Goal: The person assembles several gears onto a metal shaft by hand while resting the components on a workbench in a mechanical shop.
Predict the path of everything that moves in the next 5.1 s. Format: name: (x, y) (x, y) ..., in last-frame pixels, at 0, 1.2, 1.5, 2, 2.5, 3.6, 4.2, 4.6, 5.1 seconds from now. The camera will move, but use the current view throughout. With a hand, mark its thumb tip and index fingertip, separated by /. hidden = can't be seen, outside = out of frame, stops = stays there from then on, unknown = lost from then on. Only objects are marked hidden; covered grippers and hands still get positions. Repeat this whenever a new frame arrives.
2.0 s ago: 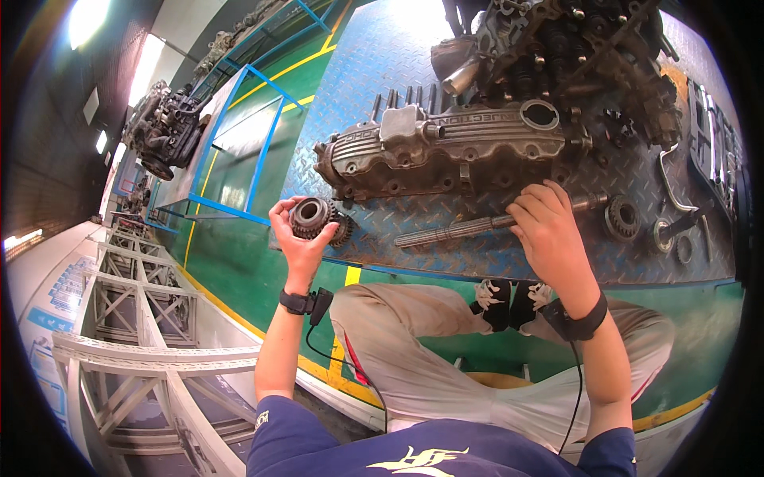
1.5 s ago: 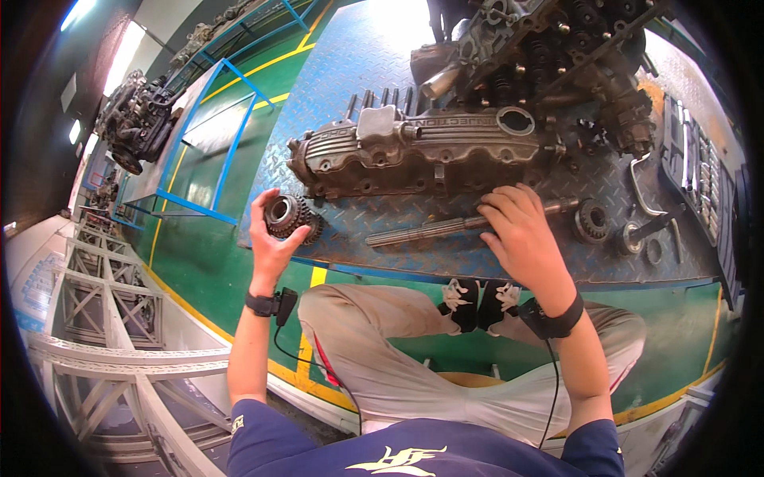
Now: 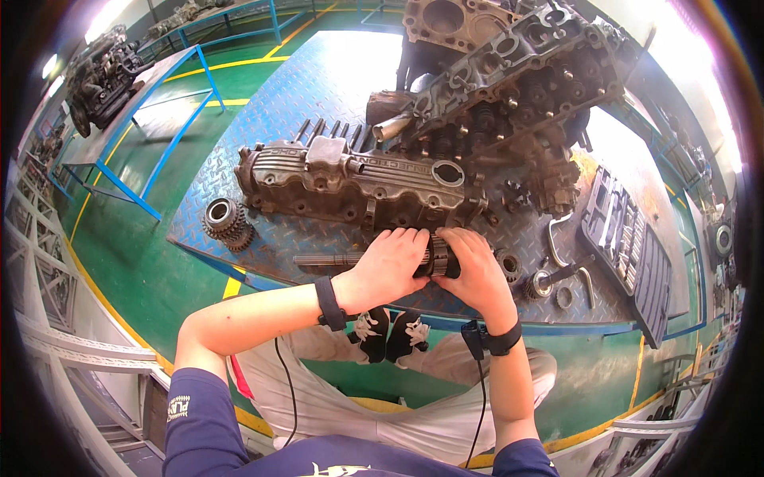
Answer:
brass synchronizer ring: (430, 255) (401, 258) (398, 255) (381, 254) (350, 254) (268, 262) (221, 210) stops
left hand: (423, 276)/(424, 235) (392, 277)/(403, 234) (387, 277)/(396, 233) (378, 275)/(381, 230) (348, 270)/(348, 228) (274, 278)/(266, 234) (232, 225)/(218, 183) (240, 220)/(224, 189) (243, 222)/(228, 189)
right hand: (438, 275)/(441, 230) (439, 279)/(439, 237) (442, 277)/(441, 230) (458, 274)/(459, 225) (463, 269)/(466, 231) (418, 250)/(411, 234) (361, 269)/(356, 253) (346, 266)/(333, 252) (331, 271)/(324, 254)

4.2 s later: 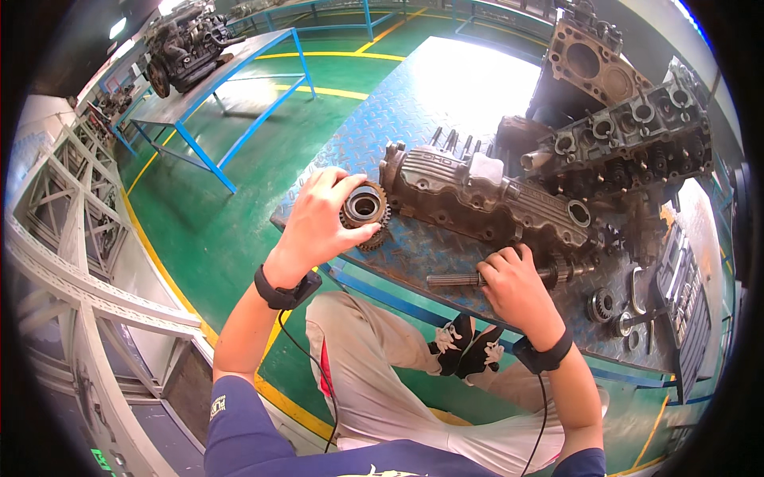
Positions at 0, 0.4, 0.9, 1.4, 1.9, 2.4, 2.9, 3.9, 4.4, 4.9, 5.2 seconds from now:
small needle bearing sleeve: hidden hidden hidden (435, 268) (424, 254) (411, 236) (362, 194) (367, 206) (367, 206) hidden hidden
left hand: (370, 222)/(361, 175) (376, 218)/(361, 182) (379, 221)/(365, 183) (372, 220)/(354, 186) (375, 224)/(367, 182) (377, 224)/(367, 184) (384, 227)/(373, 185) (369, 249)/(355, 173) (357, 241)/(381, 174) (348, 232)/(364, 178) (329, 233)/(348, 180)
right hand: (483, 286)/(482, 270) (472, 282)/(462, 266) (456, 284)/(454, 267) (443, 278)/(440, 256) (422, 273)/(418, 254) (413, 248)/(411, 221) (372, 204)/(374, 190) (506, 247)/(489, 226) (610, 342)/(608, 327) (608, 335)/(619, 311) (587, 329)/(614, 296)

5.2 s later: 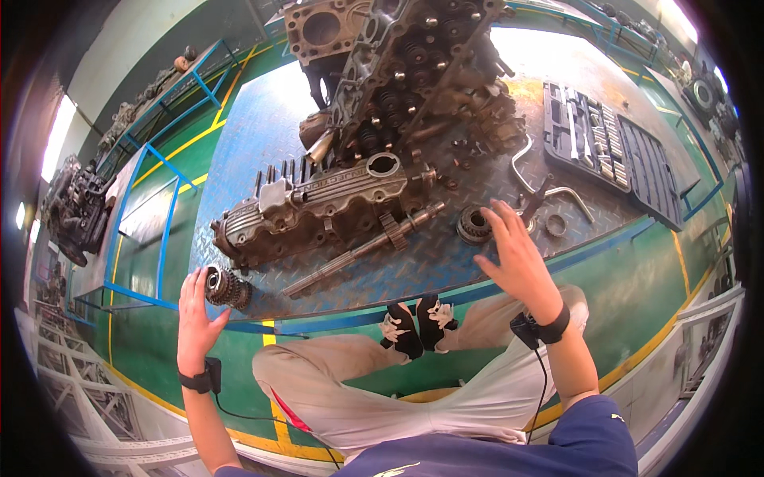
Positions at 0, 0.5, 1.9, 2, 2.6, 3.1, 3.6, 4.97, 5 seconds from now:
long splined steel shaft: (365, 249) (365, 249) (365, 255) (369, 258) (369, 256) (376, 254) (372, 258) (362, 265) (361, 266)
dark helical gear: (476, 222) (471, 223) (454, 243) (456, 243) (454, 244) (465, 235) (467, 229) (454, 231) (450, 232)
left hand: (221, 310)/(204, 267) (209, 321)/(178, 271) (342, 275)/(346, 256) (345, 278)/(349, 257) (370, 269)/(365, 254) (381, 270)/(372, 231) (405, 271)/(391, 213) (409, 268)/(400, 217) (410, 268)/(401, 217)
right hand: (482, 253)/(487, 206) (464, 242)/(476, 197) (444, 265)/(463, 215) (446, 264)/(464, 216) (447, 262)/(464, 216) (459, 254)/(473, 208) (458, 248)/(476, 202) (461, 245)/(452, 199) (460, 247)/(449, 201)

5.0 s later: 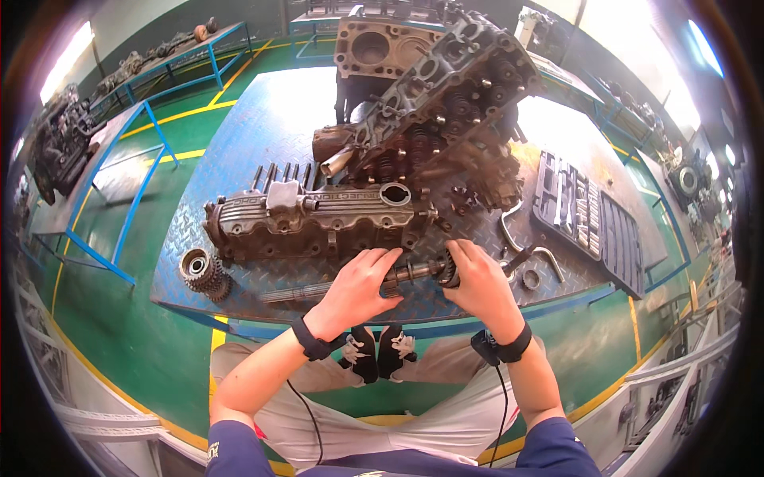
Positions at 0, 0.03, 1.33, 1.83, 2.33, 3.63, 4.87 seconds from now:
dark helical gear: (446, 268) (443, 268) (412, 282) (408, 286) (405, 284) (404, 283) (412, 282)
dark toothed synchronizer hub: hidden hidden (456, 278) (433, 284) (430, 283) (427, 275) (454, 269)
left hand: (397, 295)/(400, 246) (398, 295)/(401, 247) (388, 304)/(389, 268) (386, 308)/(390, 270) (382, 306)/(384, 268) (383, 304)/(384, 264) (388, 306)/(391, 264)
right hand: (448, 282)/(450, 239) (447, 284)/(447, 241) (461, 283)/(460, 262) (429, 291)/(425, 273) (431, 291)/(424, 266) (428, 287)/(432, 257) (445, 265)/(449, 259)

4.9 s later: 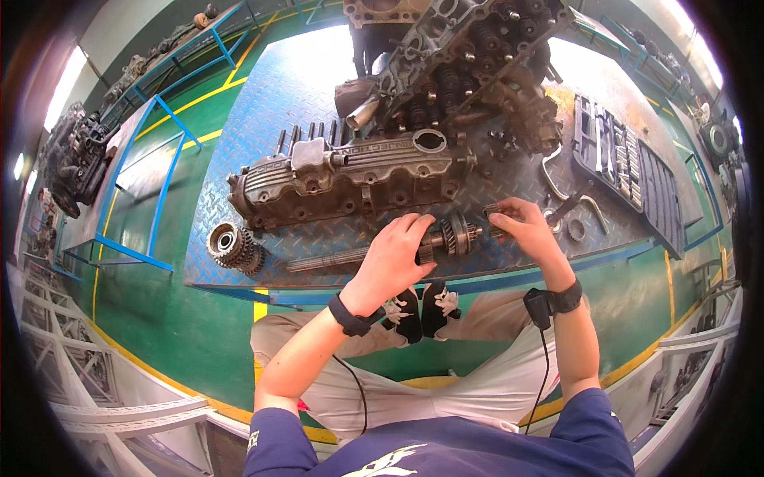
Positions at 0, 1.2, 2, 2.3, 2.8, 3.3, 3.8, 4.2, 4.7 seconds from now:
dark toothed synchronizer hub: (498, 219) (495, 230) (478, 230) (479, 232) (478, 229) (478, 230) (478, 230) (479, 230) (495, 221)
right hand: (488, 215)/(491, 209) (489, 244)/(501, 209) (482, 245)/(478, 208) (480, 250)/(473, 209) (477, 247)/(470, 209) (473, 250)/(470, 207) (468, 251)/(460, 214) (466, 255)/(461, 216) (490, 236)/(481, 211)

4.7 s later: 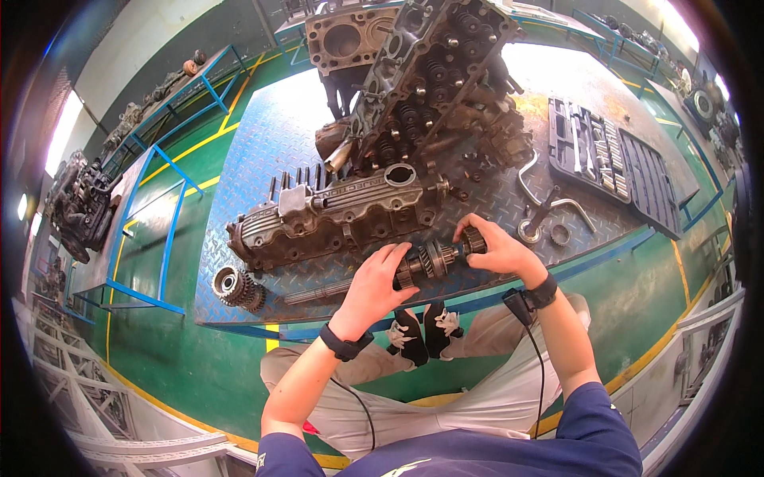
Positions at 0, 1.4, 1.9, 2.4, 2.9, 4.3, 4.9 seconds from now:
long splined steel shaft: (377, 277) (381, 262) (372, 264) (390, 267) (369, 266) (383, 264) (360, 266)
dark helical gear: (433, 260) (429, 245) (428, 250) (449, 251) (426, 248) hidden (422, 257)
dark toothed synchronizer hub: (475, 241) (479, 249) (473, 251) (476, 254) (446, 243) (474, 250) (463, 249)
left hand: (413, 287)/(408, 243) (430, 263)/(424, 222) (434, 266)/(430, 226) (445, 266)/(444, 233) (433, 264)/(431, 227) (451, 268)/(456, 235) (429, 266)/(423, 243)
right hand: (471, 256)/(461, 232) (474, 262)/(464, 236) (470, 265)/(462, 243) (456, 257)/(460, 239) (447, 251)/(445, 234) (451, 261)/(457, 249) (455, 262)/(450, 230)

